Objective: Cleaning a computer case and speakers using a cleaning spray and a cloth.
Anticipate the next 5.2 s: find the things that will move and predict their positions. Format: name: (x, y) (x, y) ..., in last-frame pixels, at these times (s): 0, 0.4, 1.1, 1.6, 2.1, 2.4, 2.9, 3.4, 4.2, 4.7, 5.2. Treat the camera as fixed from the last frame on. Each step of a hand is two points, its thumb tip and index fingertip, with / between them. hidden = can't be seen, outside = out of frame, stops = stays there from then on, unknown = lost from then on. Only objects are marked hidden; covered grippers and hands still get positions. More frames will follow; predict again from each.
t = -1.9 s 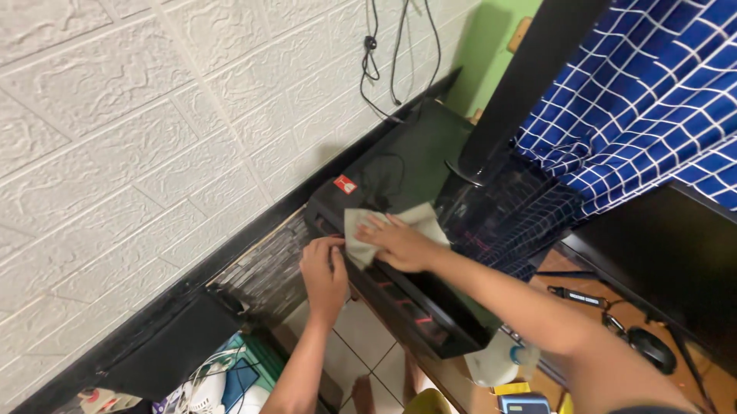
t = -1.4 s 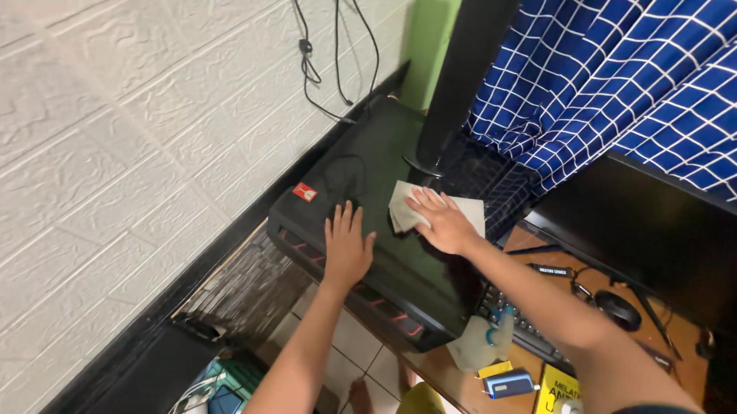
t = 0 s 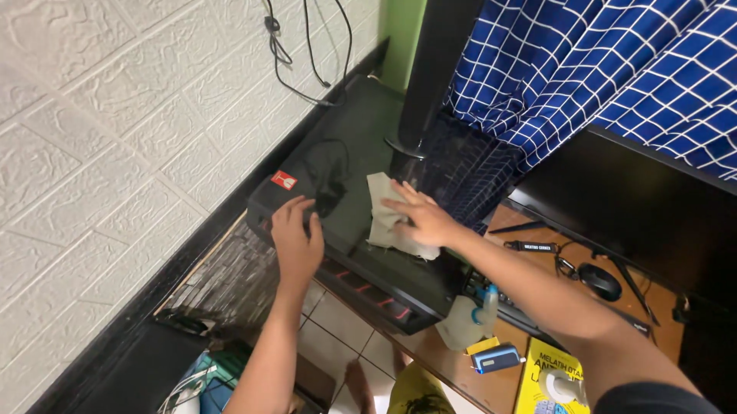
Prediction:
beige cleaning cloth: (395, 216) (369, 213) (433, 190) (455, 184) (470, 181) (466, 183) (470, 159) (413, 228) (472, 127) (403, 246) (473, 148)
left hand: (313, 217)/(310, 202) (328, 214)/(327, 200) (380, 209)/(375, 184) (381, 209)/(377, 187) (379, 209)/(374, 186) (381, 208)/(372, 187) (385, 202)/(375, 185) (359, 197)/(365, 189) (371, 198)/(370, 184) (358, 194)/(367, 187) (362, 198)/(367, 190)
right hand: (399, 222)/(384, 194) (385, 239)/(365, 222) (451, 209)/(428, 182) (476, 175)/(485, 151) (427, 200)/(457, 160) (438, 196)/(450, 161) (469, 152)/(470, 131) (415, 253)/(396, 229) (482, 144)/(479, 120) (413, 268)/(390, 249) (488, 164)/(476, 143)

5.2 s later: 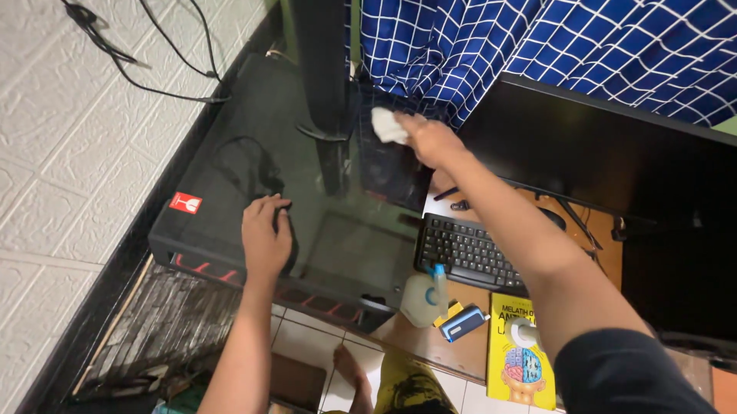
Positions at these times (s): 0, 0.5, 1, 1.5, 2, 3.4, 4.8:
beige cleaning cloth: (391, 127) (414, 116) (423, 127) (424, 96) (412, 134) (340, 317) (225, 207)
left hand: (282, 213)/(285, 203) (284, 211)/(284, 200) (286, 211)/(286, 200) (288, 214)/(286, 201) (290, 215)/(289, 202) (285, 222)/(290, 210) (149, 282)/(146, 267)
right hand: (411, 141)/(393, 120) (425, 81)/(415, 105) (406, 122)/(416, 103) (429, 79)/(434, 74) (400, 170)/(390, 129) (388, 284)/(371, 278) (167, 235)/(183, 192)

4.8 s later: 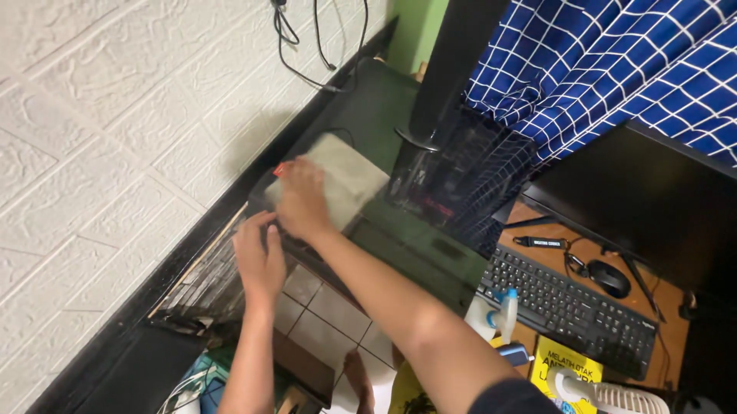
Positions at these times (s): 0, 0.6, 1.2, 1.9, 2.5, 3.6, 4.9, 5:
beige cleaning cloth: (330, 182) (325, 189) (331, 184) (401, 197) (367, 158) (460, 178) (501, 162) (499, 169)
left hand: (271, 229)/(271, 216) (370, 187)/(325, 157) (362, 179)/(349, 154) (381, 219)/(415, 197) (399, 171)/(391, 141) (482, 199)/(471, 164) (507, 190)/(527, 166) (501, 197)/(522, 173)
right hand: (278, 194)/(300, 160) (370, 257)/(363, 220) (468, 201)/(488, 164) (471, 201)/(482, 168) (473, 199)/(486, 168) (556, 239)/(546, 227) (543, 213)/(541, 196) (544, 222)/(540, 206)

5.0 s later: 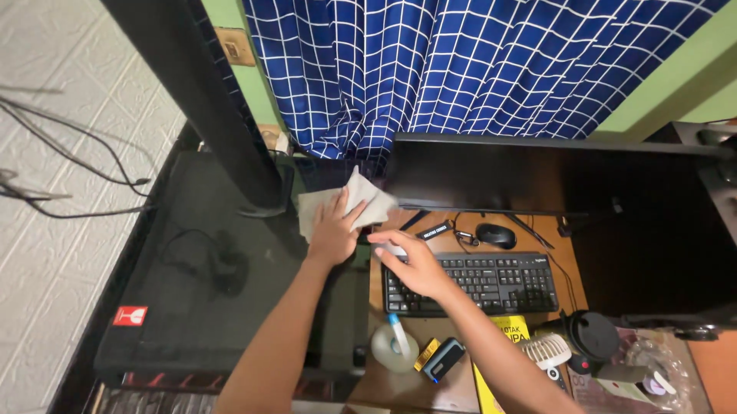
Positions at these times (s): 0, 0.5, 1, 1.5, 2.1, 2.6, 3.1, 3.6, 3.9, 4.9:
beige cleaning cloth: (344, 207) (313, 288) (293, 265) (349, 214) (301, 265) (345, 208) (334, 169) (311, 190) (293, 190) (264, 192)
tall black speaker: (207, 101) (207, 101) (207, 101) (207, 101) (207, 101) (195, 81) (160, 77) (114, 72) (111, 65) (79, 61)
left hand: (360, 230)/(365, 200) (336, 316)/(342, 284) (285, 274)/(287, 244) (342, 273)/(324, 245) (244, 271)/(223, 256) (271, 136)/(209, 123) (226, 123)/(167, 106) (191, 106)/(131, 90) (183, 96)/(126, 79) (182, 106)/(129, 90)
right hand: (379, 253)/(371, 239) (355, 303)/(343, 288) (323, 296)/(323, 276) (358, 191)/(349, 186) (272, 304)/(252, 282) (360, 189)/(351, 190) (338, 172)/(341, 145) (277, 204)/(277, 169) (249, 200)/(254, 168) (275, 207)/(247, 199)

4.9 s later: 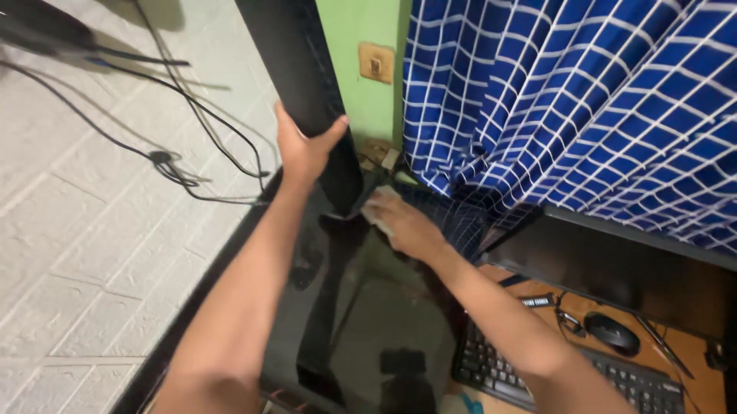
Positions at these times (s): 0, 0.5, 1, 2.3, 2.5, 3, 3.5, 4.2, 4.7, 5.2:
beige cleaning cloth: (382, 210) (354, 229) (421, 216) (389, 206) (382, 214) (386, 251) (405, 185) (430, 212) (453, 202) (432, 232)
tall black speaker: (303, 83) (298, 65) (314, 64) (322, 89) (321, 84) (326, 83) (324, 77) (330, 80) (331, 80) (348, 100)
left hand: (347, 120)/(305, 95) (353, 115)/(308, 95) (357, 117)/(315, 92) (360, 119)/(316, 96) (359, 117)/(312, 95) (363, 127)/(316, 100) (369, 136)/(325, 113) (384, 144)/(338, 122) (384, 147)/(339, 127) (391, 171)/(322, 133)
right hand: (388, 228)/(365, 214) (329, 251)/(332, 241) (399, 243)/(394, 212) (395, 212)/(383, 187) (381, 232)/(363, 219) (415, 279)/(378, 267) (406, 211)/(393, 187) (425, 243)/(414, 208) (428, 218)/(429, 212) (409, 273)/(400, 236)

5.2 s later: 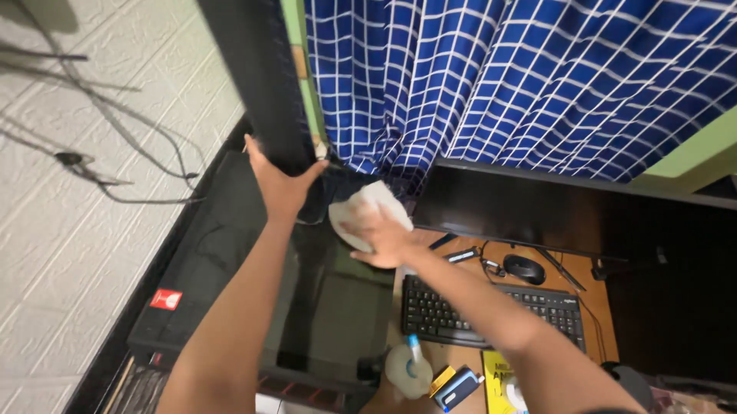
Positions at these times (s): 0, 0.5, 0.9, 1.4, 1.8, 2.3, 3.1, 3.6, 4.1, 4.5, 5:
beige cleaning cloth: (370, 215) (325, 271) (251, 270) (246, 211) (229, 268) (212, 313) (356, 328) (384, 294) (381, 247) (370, 219) (372, 96)
tall black speaker: (267, 98) (285, 133) stops
left hand: (320, 160)/(247, 132) (240, 278)/(202, 260) (214, 344)/(193, 321) (187, 363)/(163, 341) (127, 376)/(99, 356) (120, 391)/(102, 368) (269, 323)/(257, 300) (359, 281)/(360, 262) (365, 242)/(383, 239) (335, 194)/(337, 181) (298, 93)/(223, 45)
right hand: (354, 256)/(342, 224) (309, 324)/(292, 306) (238, 326)/(209, 300) (215, 230)/(220, 204) (204, 314)/(188, 283) (218, 364)/(181, 349) (354, 357)/(388, 348) (411, 232)/(383, 234) (374, 288)/(395, 214) (401, 200)/(360, 197) (390, 92)/(363, 83)

